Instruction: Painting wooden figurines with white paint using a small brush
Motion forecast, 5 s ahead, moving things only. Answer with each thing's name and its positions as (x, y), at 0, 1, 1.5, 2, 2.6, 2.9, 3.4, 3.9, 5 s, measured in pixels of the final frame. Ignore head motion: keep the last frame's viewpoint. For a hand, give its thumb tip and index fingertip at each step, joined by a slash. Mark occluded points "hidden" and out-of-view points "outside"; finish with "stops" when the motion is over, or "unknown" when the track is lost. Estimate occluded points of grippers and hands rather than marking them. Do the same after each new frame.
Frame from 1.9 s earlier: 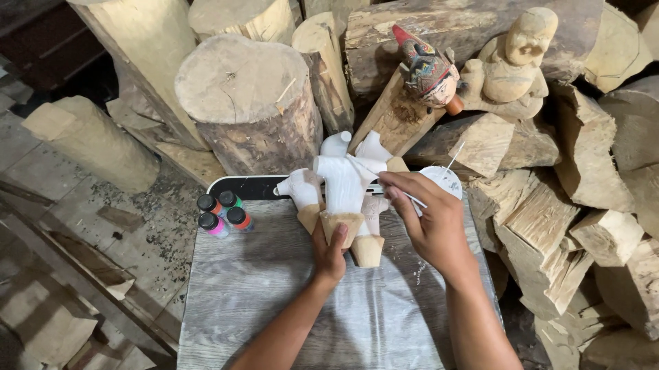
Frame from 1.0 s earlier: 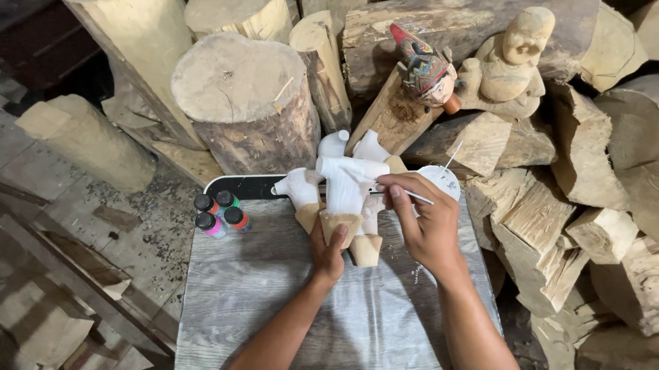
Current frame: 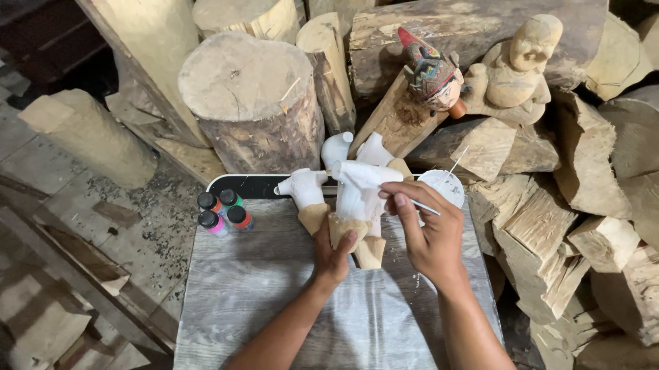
small white paintbrush: (394, 195) (390, 206) (389, 211) (385, 208) (382, 207) (374, 217) (385, 214) (388, 218) (394, 199)
left hand: (354, 233)/(348, 216) (347, 227)/(344, 214) (346, 221)/(348, 219) (346, 221)/(349, 224) (345, 220)/(349, 226) (347, 220)/(349, 225) (344, 220)/(347, 224) (344, 223)/(348, 228) (337, 223)/(345, 225)
right hand: (404, 193)/(384, 188) (393, 202)/(376, 198) (391, 211)/(376, 209) (387, 209)/(373, 207) (385, 209)/(371, 205) (376, 216)/(363, 216) (387, 215)/(377, 216) (387, 216)/(379, 220) (395, 199)/(379, 195)

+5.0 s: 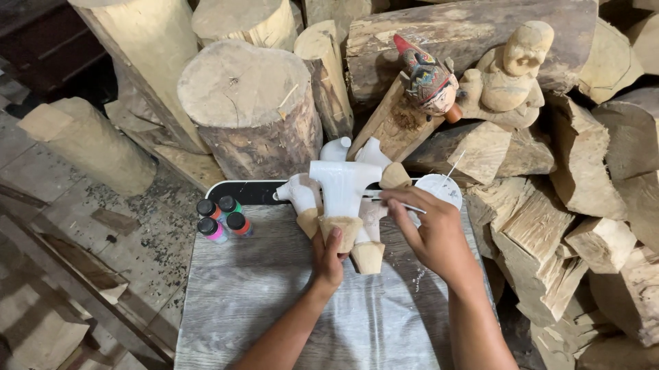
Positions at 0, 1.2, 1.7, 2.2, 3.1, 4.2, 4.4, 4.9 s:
white-painted wooden torso figurine: (342, 199) (345, 199) (345, 199) (344, 200) (343, 197) (328, 203) (327, 204) (334, 201)
small white paintbrush: (391, 201) (388, 212) (382, 214) (378, 201) (447, 186) (482, 173) (487, 176) (394, 204)
left hand: (336, 226)/(344, 228) (339, 223)/(349, 224) (339, 224)/(348, 226) (338, 225)/(347, 226) (351, 230)/(350, 223) (351, 232)/(341, 220) (342, 228)/(332, 221) (343, 228)/(342, 225)
right hand: (392, 202)/(377, 197) (383, 210)/(368, 208) (378, 214)/(364, 212) (379, 205)/(366, 194) (444, 185)/(433, 184) (475, 165)/(471, 181) (501, 167)/(485, 170) (394, 199)/(380, 198)

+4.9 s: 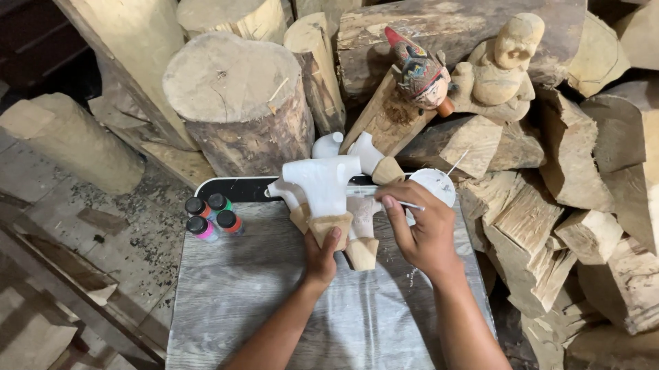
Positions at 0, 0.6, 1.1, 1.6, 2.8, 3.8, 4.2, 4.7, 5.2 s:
small white paintbrush: (386, 199) (381, 199) (380, 198) (379, 209) (382, 194) (394, 195) (396, 200) (388, 224) (391, 219)
left hand: (336, 224)/(334, 222) (333, 218)/(334, 222) (331, 218)/(335, 225) (331, 218)/(333, 224) (335, 223)/(340, 230) (351, 231)/(325, 207) stops
right hand: (386, 194)/(373, 194) (383, 196)/(368, 193) (383, 195)/(367, 192) (377, 203)/(363, 205) (383, 193)/(365, 186) (396, 196)/(379, 185) (402, 201)/(382, 192) (384, 228)/(370, 217) (390, 216)/(372, 207)

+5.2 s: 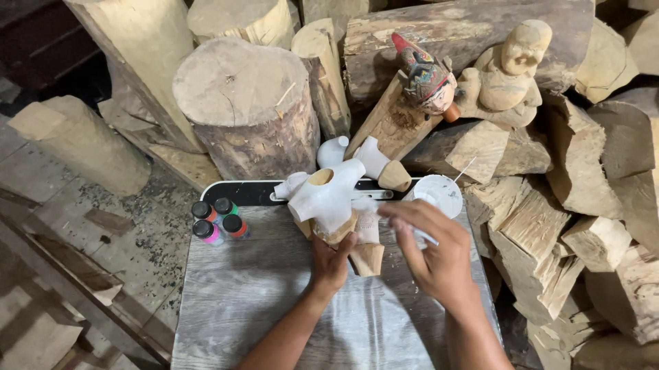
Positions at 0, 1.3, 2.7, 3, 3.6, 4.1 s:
small white paintbrush: (398, 222) (389, 218) (379, 244) (394, 208) (375, 240) (372, 235)
right hand: (398, 219)/(379, 210) (384, 214)/(369, 203) (367, 242)/(355, 226) (392, 212)/(377, 203) (360, 234)/(348, 230) (361, 235)/(350, 229)

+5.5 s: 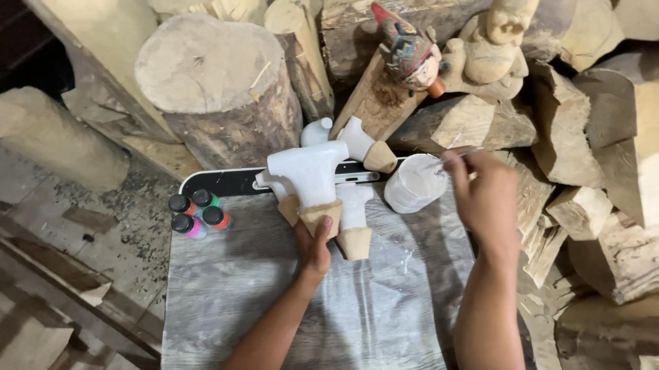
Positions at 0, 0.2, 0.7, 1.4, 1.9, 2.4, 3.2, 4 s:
small white paintbrush: (455, 157) (437, 165) (412, 169) (383, 182) (382, 179) (385, 174) (388, 181) (383, 181)
left hand: (329, 213)/(315, 204) (326, 211)/(311, 206) (325, 213)/(319, 208) (323, 218)/(322, 214) stops
right hand: (442, 157)/(448, 170) (422, 177)/(432, 187) (416, 171)/(406, 167) (390, 179)/(375, 178) (388, 180)/(372, 175) (394, 177)/(376, 171) (393, 178)/(376, 177) (385, 181)/(369, 177)

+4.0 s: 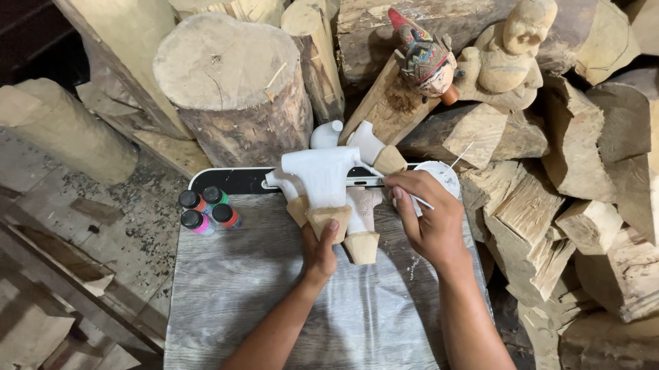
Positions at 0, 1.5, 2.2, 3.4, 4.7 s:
small white paintbrush: (396, 185) (388, 177) (391, 188) (444, 176) (456, 172)
right hand: (399, 185)/(383, 180) (391, 186)/(378, 176) (389, 190)/(374, 185) (433, 184)/(442, 194) (437, 183)/(440, 198)

